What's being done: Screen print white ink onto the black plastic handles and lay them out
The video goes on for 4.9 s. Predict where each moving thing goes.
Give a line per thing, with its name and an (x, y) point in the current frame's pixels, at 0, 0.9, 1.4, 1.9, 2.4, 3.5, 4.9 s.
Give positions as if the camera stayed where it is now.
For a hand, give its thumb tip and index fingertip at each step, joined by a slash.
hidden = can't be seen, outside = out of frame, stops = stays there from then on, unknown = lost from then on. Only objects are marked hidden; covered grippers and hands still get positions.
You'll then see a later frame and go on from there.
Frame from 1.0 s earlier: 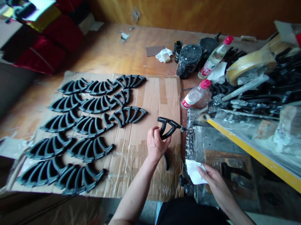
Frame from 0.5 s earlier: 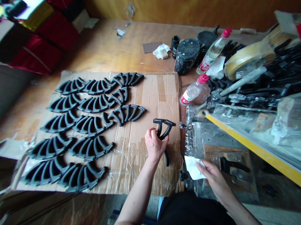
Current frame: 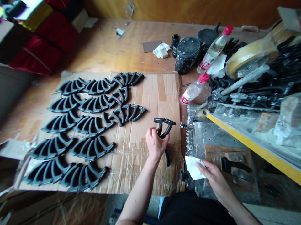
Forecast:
pair of black plastic handles: (164, 127) (144, 88) (136, 91) (136, 95) stops
single black plastic handle: (167, 157) (167, 157) (167, 157) (165, 155) (160, 156) (158, 156) hidden
folded white tissue: (194, 167) (195, 168) (196, 168) (187, 155) (161, 147) (165, 151) outside
left hand: (166, 134)/(159, 130) (148, 92)/(142, 92) (140, 95)/(133, 91) (171, 160)/(164, 159) (160, 159)/(158, 154) (160, 159)/(158, 153) (271, 177)/(253, 157)
right hand: (195, 163)/(191, 164) (196, 163)/(192, 165) (197, 164)/(192, 163) (189, 154)/(185, 149) (166, 149)/(158, 144) (168, 155)/(161, 150) outside

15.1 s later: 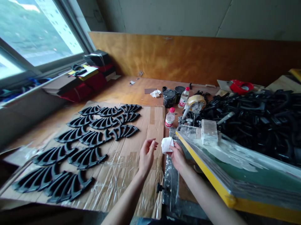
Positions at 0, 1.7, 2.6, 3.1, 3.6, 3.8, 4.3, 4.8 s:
folded white tissue: (167, 145) (168, 127) (168, 127) hidden hidden hidden hidden hidden
white tissue sheet: hidden hidden (157, 140) (193, 198) outside (228, 203) (215, 171) (208, 163)
yellow-edged screen printing frame: (235, 164) (235, 164) (235, 164) (235, 164) (235, 164) (235, 164) (244, 150) (240, 152)

